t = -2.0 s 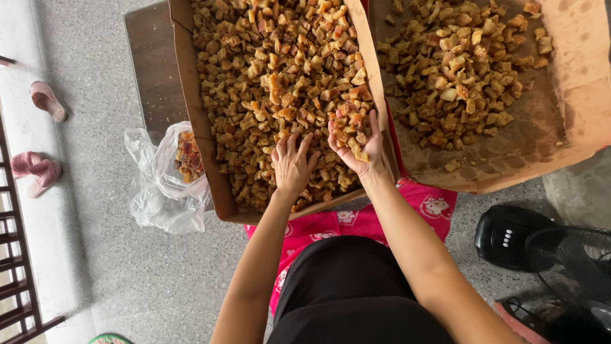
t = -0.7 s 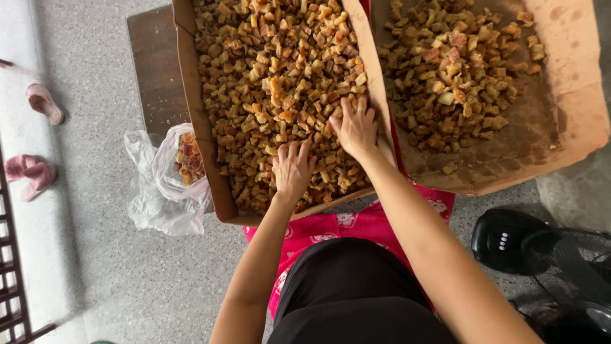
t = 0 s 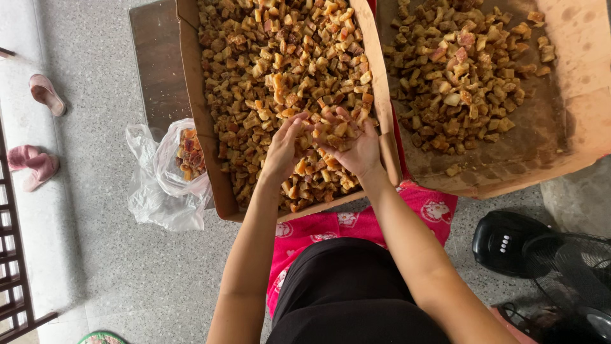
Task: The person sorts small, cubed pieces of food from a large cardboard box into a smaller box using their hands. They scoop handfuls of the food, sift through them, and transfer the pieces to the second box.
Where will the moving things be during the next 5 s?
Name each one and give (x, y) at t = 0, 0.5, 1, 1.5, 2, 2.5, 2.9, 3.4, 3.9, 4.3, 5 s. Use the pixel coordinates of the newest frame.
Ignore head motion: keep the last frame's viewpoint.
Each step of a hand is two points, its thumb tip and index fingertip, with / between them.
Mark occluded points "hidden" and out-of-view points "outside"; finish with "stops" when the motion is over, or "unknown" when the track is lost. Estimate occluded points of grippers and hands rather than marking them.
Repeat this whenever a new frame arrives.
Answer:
handful of fried food cubes: (334, 133) (341, 132) (345, 137) (351, 137) (353, 128) (354, 127) (354, 135) (349, 135) (348, 136) (412, 94) hidden
left hand: (297, 122)/(305, 114) (344, 149)/(346, 143) (328, 115)/(333, 105) (352, 107)/(364, 103) (327, 151)/(330, 139) (311, 141)/(316, 130) (335, 128)/(361, 111) (339, 112)/(338, 88) (315, 113)/(315, 99) (317, 155)/(296, 131) (320, 157)/(294, 135)
right hand: (370, 111)/(338, 108) (379, 112)/(343, 108) (366, 116)/(343, 109) (367, 114)/(341, 111) (374, 112)/(356, 103) (374, 111)/(357, 101) (370, 114)/(347, 106) (370, 113)/(346, 107) (366, 114)/(349, 117) (438, 68)/(420, 75) (388, 78)/(385, 87)

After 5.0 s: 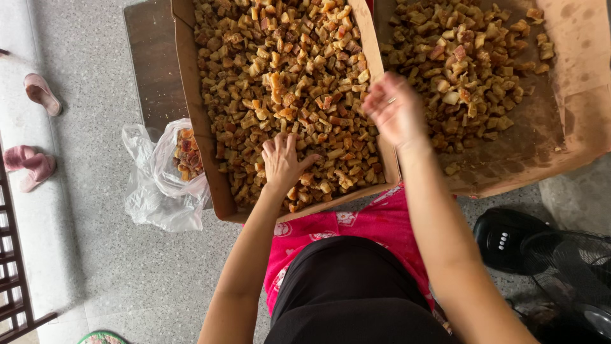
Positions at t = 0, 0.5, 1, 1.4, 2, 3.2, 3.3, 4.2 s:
handful of fried food cubes: hidden hidden (338, 142) (354, 135) (356, 135) (345, 138) (345, 139) (340, 134)
left hand: (319, 157)/(292, 134) (293, 164)/(282, 146) (328, 113)/(337, 110) (327, 146)/(324, 124) (315, 156)/(309, 148) (321, 131)/(324, 109) (301, 169)/(296, 142) (343, 116)/(347, 102)
right hand: (387, 78)/(384, 87) (348, 124)/(346, 119) (357, 117)/(336, 115) (376, 118)/(359, 107) (378, 118)/(361, 109) (365, 119)/(344, 115) (365, 119)/(345, 117) (357, 113)/(330, 114)

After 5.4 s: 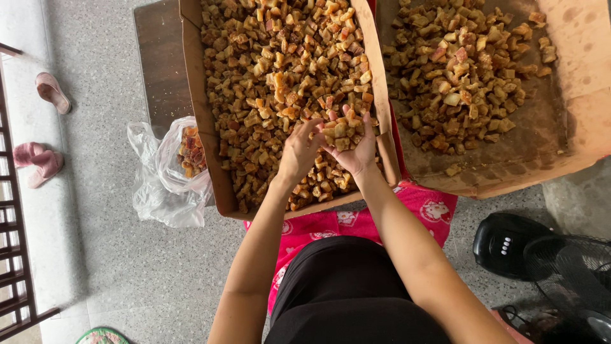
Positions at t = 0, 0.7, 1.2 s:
handful of fried food cubes: (344, 131) (467, 32) hidden
left hand: (320, 134)/(321, 120) (323, 155)/(304, 130) (405, 100)/(414, 78)
right hand: (367, 114)/(345, 107) (508, 16)/(491, 16) (432, 91)/(457, 58)

